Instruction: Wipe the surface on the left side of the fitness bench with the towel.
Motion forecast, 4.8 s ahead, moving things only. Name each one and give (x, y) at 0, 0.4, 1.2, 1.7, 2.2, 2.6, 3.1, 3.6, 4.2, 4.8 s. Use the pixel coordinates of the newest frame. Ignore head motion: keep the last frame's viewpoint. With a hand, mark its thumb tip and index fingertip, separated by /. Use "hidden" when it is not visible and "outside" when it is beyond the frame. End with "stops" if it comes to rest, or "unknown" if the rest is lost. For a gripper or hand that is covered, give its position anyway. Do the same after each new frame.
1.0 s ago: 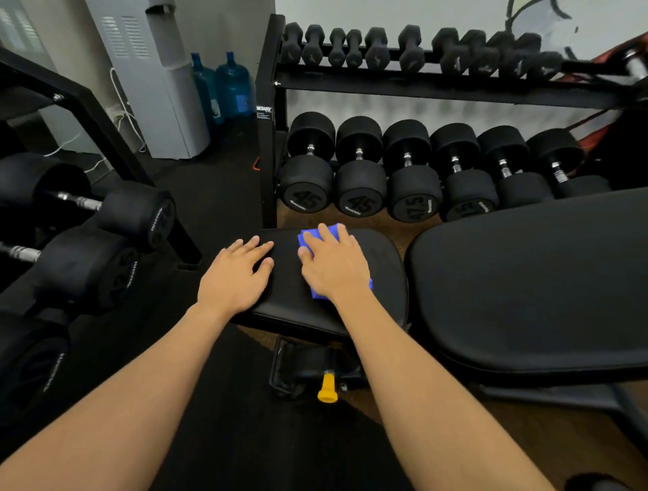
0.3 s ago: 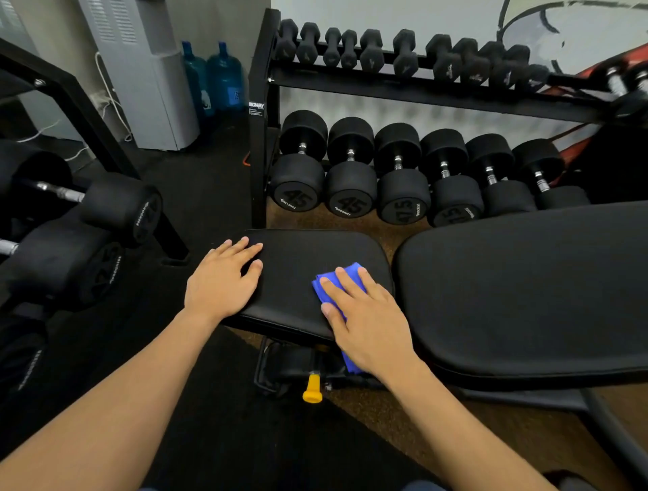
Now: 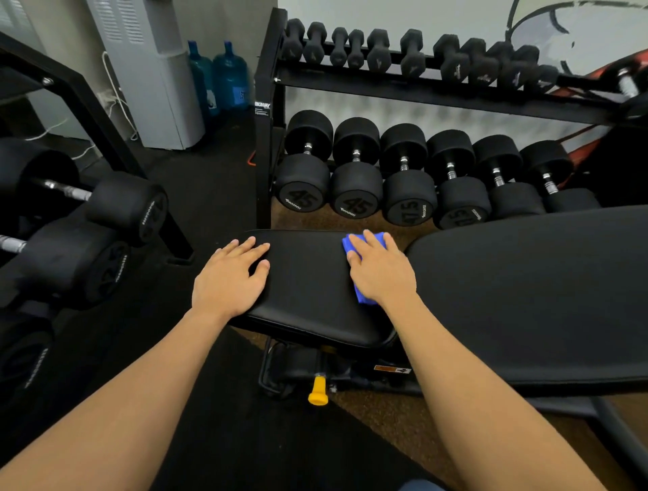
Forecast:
blue folded towel: (371, 266) (380, 307) (386, 292) (332, 332) (310, 274) (304, 249) (286, 247) (262, 249) (243, 272) (245, 274)
left hand: (264, 259)/(265, 240) (265, 260)/(265, 241) (263, 258)/(264, 240) (265, 257)/(266, 239) (245, 323)/(216, 247) (246, 320)/(217, 248) (243, 319)/(216, 248) (240, 320)/(217, 253) (238, 324)/(194, 258) (285, 283)/(277, 268)
right hand: (355, 250)/(356, 236) (365, 292)/(363, 273) (374, 273)/(375, 262) (312, 332)/(310, 305) (290, 265)/(290, 244) (289, 237)/(292, 225) (266, 234)/(269, 225) (242, 237)/(239, 223) (224, 263)/(225, 250) (318, 265)/(323, 249)

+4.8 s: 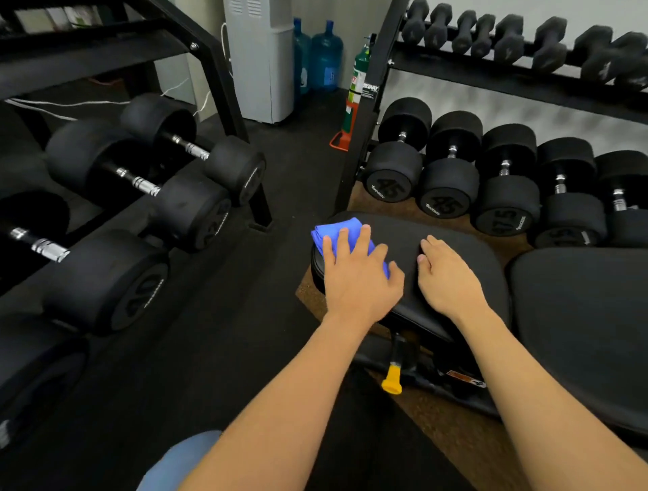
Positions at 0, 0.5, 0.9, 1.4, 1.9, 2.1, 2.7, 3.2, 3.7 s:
blue folded towel: (349, 251) (334, 232) (401, 271) (418, 284) (439, 257) (435, 241) (580, 305) outside outside
left hand: (390, 268)/(379, 251) (346, 241)/(357, 225) (438, 246)/(426, 233) (404, 258)/(414, 241) (423, 244)/(402, 228) (426, 229)/(408, 210) (545, 290)/(503, 230) outside outside
right hand: (422, 256)/(426, 242) (424, 256)/(424, 240) (480, 245)/(471, 234) (424, 300)/(446, 282) (461, 268)/(463, 245) (470, 247)/(468, 229) (632, 342)/outside outside outside

